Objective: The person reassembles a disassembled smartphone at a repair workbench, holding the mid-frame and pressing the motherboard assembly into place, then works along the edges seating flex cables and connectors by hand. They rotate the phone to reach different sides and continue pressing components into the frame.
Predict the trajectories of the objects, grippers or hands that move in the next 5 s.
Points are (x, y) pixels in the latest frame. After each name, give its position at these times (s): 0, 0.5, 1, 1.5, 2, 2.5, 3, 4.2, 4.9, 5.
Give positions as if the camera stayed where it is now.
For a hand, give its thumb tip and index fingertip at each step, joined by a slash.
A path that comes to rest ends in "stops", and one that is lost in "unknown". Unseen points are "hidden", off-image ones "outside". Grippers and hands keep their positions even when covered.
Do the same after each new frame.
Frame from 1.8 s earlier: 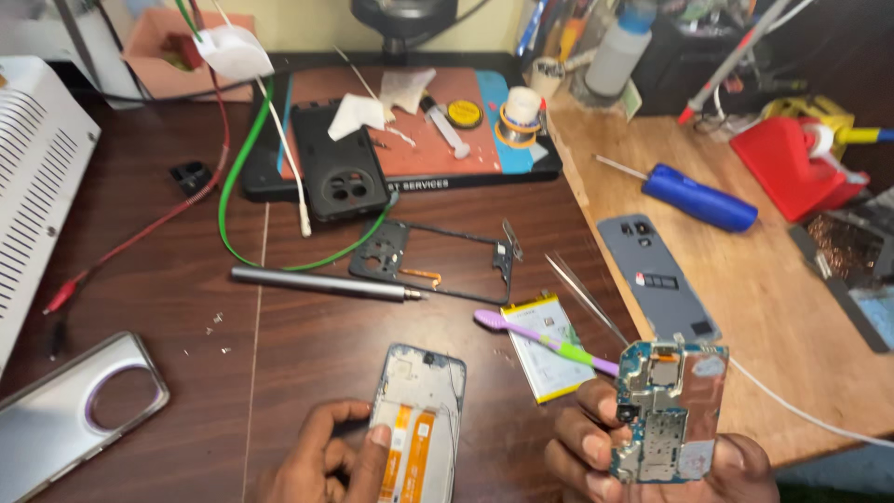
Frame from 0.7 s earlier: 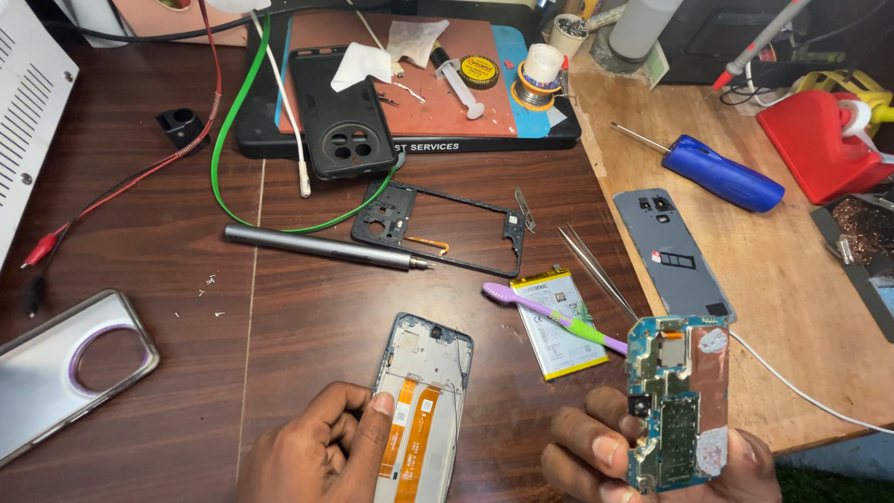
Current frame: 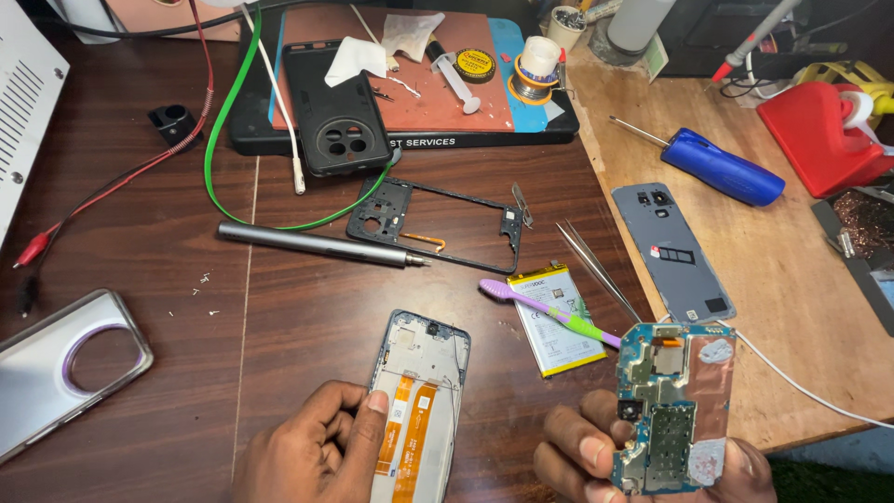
phone mid-frame with orange flex cables: (416, 414) (417, 415) (417, 414) (423, 419) (426, 424) (428, 426) stops
blue motherboard with copper foil: (675, 408) (675, 413) (673, 418) (591, 359) (508, 292) (501, 314) (495, 313) (454, 322) (417, 315) (420, 307)
left hand: (374, 402)/(371, 423) (373, 402)/(372, 423) (375, 402)/(373, 423) (380, 405)/(376, 417) (378, 410)/(383, 410) stops
right hand: (669, 428)/(630, 436) (672, 437)/(602, 432) (697, 455)/(596, 431) (620, 430)/(598, 347) (520, 337)/(546, 295) (522, 356)/(548, 313) (514, 356)/(544, 312) (475, 366)/(513, 318) (446, 368)/(519, 292) (445, 362)/(518, 289)

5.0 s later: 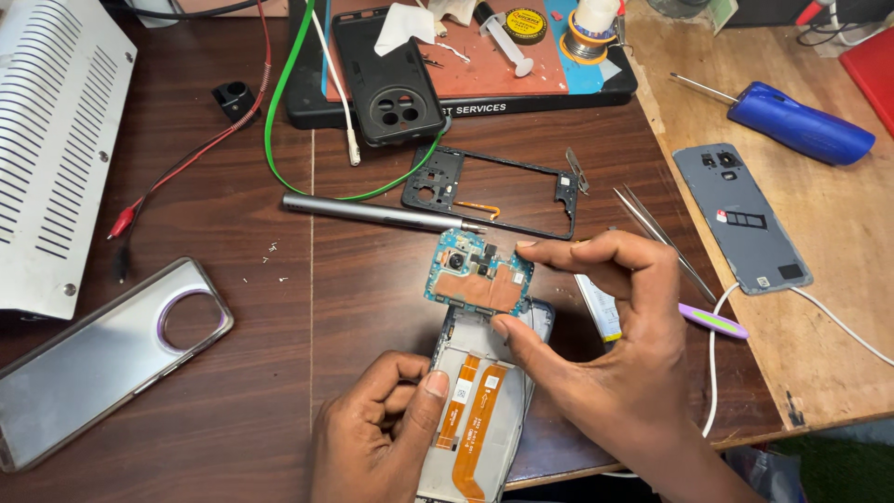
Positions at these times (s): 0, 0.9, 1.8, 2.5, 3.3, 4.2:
phone mid-frame with orange flex cables: (483, 395) (480, 388) (479, 393) (483, 393) (540, 415) (556, 407)
blue motherboard with copper foil: (479, 274) (497, 291) (489, 315) (492, 316) (568, 356) (586, 346)
left hand: (438, 375)/(443, 377) (434, 371)/(440, 376) (438, 369)/(440, 378) (444, 375)/(443, 385) (512, 452)/(491, 430) (521, 457)/(498, 432)
right hand: (504, 327)/(581, 254) (519, 338)/(591, 268) (520, 366)/(523, 317) (518, 369)/(515, 322) (582, 388)/(600, 353) (604, 378)/(633, 342)

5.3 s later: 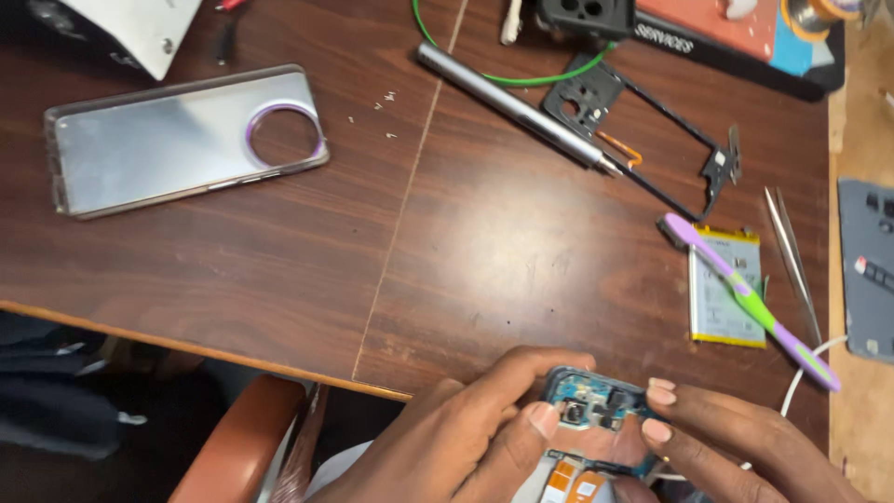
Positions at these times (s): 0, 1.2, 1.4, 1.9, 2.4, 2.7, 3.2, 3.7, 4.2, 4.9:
phone mid-frame with orange flex cables: (576, 472) outside outside (590, 501) outside outside outside outside outside (562, 460)
blue motherboard with copper foil: (598, 419) (604, 449) (603, 447) (613, 446) (603, 459) (612, 473) (619, 481) (623, 471) (596, 448) (559, 386)
left hand: (547, 408)/(577, 376) (533, 433)/(569, 408) (547, 438)/(575, 411) (569, 433)/(586, 402) (571, 451)/(587, 414) (585, 477)/(587, 433) (611, 494)/(599, 455) (601, 472)/(594, 443) (575, 438)/(575, 436) (529, 400)/(533, 378)
right hand: (631, 466)/(642, 409) outside/(709, 466) outside/(697, 457) outside/(699, 400) (663, 474)/(656, 417) (650, 455)/(626, 422) (642, 457)/(624, 434) (648, 422)/(620, 404) (676, 473)/(623, 436) (602, 473)/(635, 454)

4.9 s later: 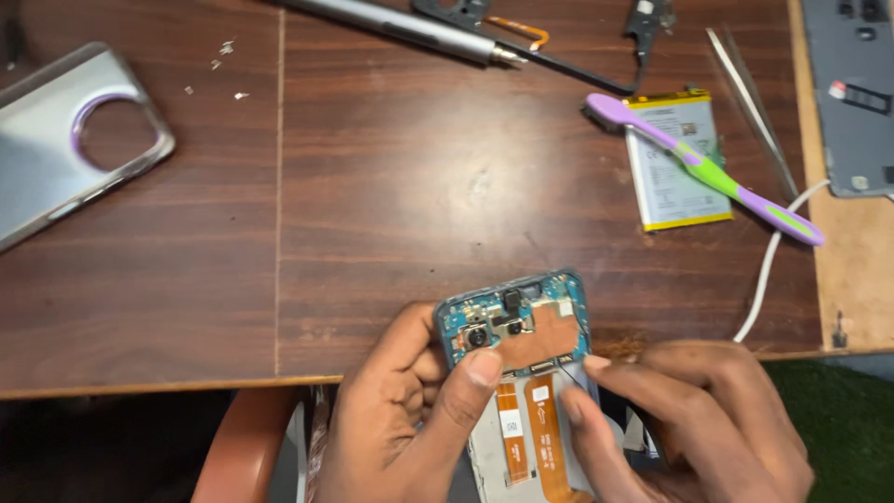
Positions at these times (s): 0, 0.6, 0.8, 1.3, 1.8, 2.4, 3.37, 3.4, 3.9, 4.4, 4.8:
phone mid-frame with orange flex cables: (531, 405) (526, 415) (536, 424) (539, 428) (541, 419) (369, 294) (414, 301) (423, 301) (491, 310) (498, 310) (508, 314)
blue motherboard with copper foil: (515, 330) (509, 347) (520, 355) (537, 356) (536, 346) (322, 210) (397, 231) (406, 231) (485, 235) (494, 236) (506, 234)
tiny square earpiece speaker: (690, 129) (690, 129) (690, 129) (690, 129) (690, 129) (690, 129) (690, 129) (690, 129) (674, 135) (647, 166) (546, 178)
left hand: (482, 354)/(491, 326) (474, 369)/(481, 300) (487, 377)/(495, 310) (508, 382)/(511, 303) (501, 380)/(507, 300) (307, 251)/(275, 172) (374, 255)/(354, 195) (388, 256)/(368, 193) (465, 258)/(462, 195) (477, 260)/(477, 190) (487, 260)/(490, 175)
right hand: (587, 401)/(615, 375) (605, 456)/(608, 436) (649, 378)/(612, 322) (585, 385)/(575, 337) (586, 364)/(567, 326) (726, 252)/(730, 227) (719, 196)/(721, 177) (716, 182)/(719, 162) (675, 149)/(680, 130) (652, 175)/(640, 173) (561, 188)/(555, 175)

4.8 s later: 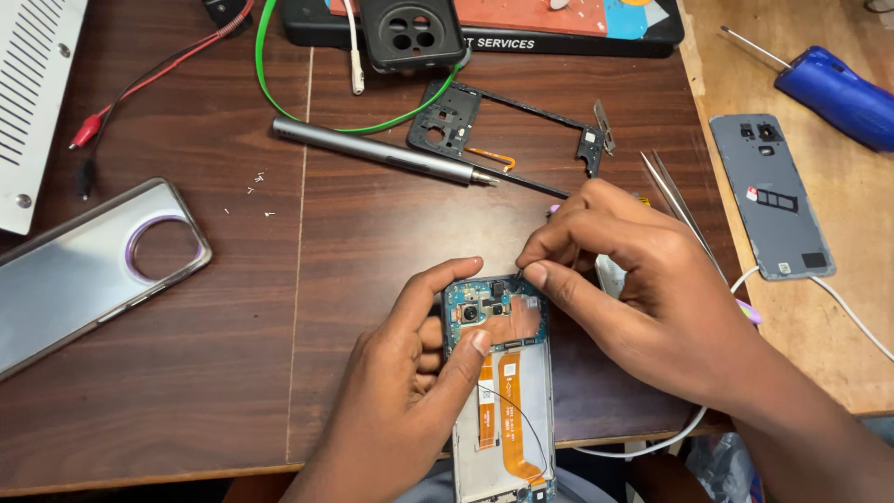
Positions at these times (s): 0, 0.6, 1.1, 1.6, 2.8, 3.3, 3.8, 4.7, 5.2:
blue motherboard with copper foil: (494, 316) (498, 319) (493, 320) (502, 318) hidden hidden hidden (473, 316) (471, 326)
tiny square earpiece speaker: (522, 272) (515, 291) (517, 289) (519, 288) hidden hidden hidden (474, 281) (472, 291)
right hand: (537, 278)/(532, 266) (538, 307)/(533, 279) (533, 318)/(522, 286) (655, 349)/(703, 297) outside outside (806, 229)/(817, 190) (586, 444)/(584, 350) (572, 461)/(573, 362)

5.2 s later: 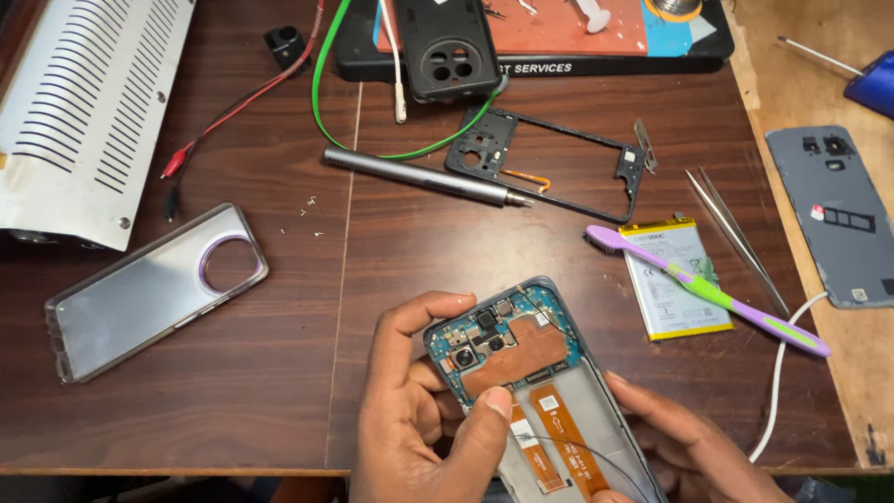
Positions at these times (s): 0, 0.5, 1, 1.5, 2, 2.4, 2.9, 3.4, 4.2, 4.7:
phone mid-frame with orange flex cables: (542, 412) (541, 408) (565, 408) (576, 411) (571, 417) (570, 420) (571, 435) (524, 386) (511, 383) (555, 400)
blue motherboard with copper foil: (503, 342) (504, 340) (539, 339) (557, 349) (554, 351) (555, 354) (535, 363) (449, 324) (431, 372) (470, 412)
tiny square earpiece speaker: (503, 307) (504, 304) (548, 304) (571, 316) (570, 318) (568, 322) (541, 329) (440, 292) (407, 368) hidden
left hand: (498, 392)/(460, 302) (500, 388)/(462, 296) (530, 385)/(502, 300) (543, 396)/(523, 304) (526, 393)/(526, 305) (506, 394)/(521, 312) (536, 384)/(505, 329) (458, 346)/(414, 309) (449, 369)/(411, 308) (441, 400)/(427, 363)
right hand: (613, 491)/(615, 386) (607, 492)/(607, 388) (609, 454)/(621, 353) (598, 388)/(604, 317) (587, 382)/(587, 328) (584, 386)/(582, 338) (585, 394)/(574, 341) (684, 385)/(647, 356) (608, 467)/(635, 320) (640, 444)/(671, 311)

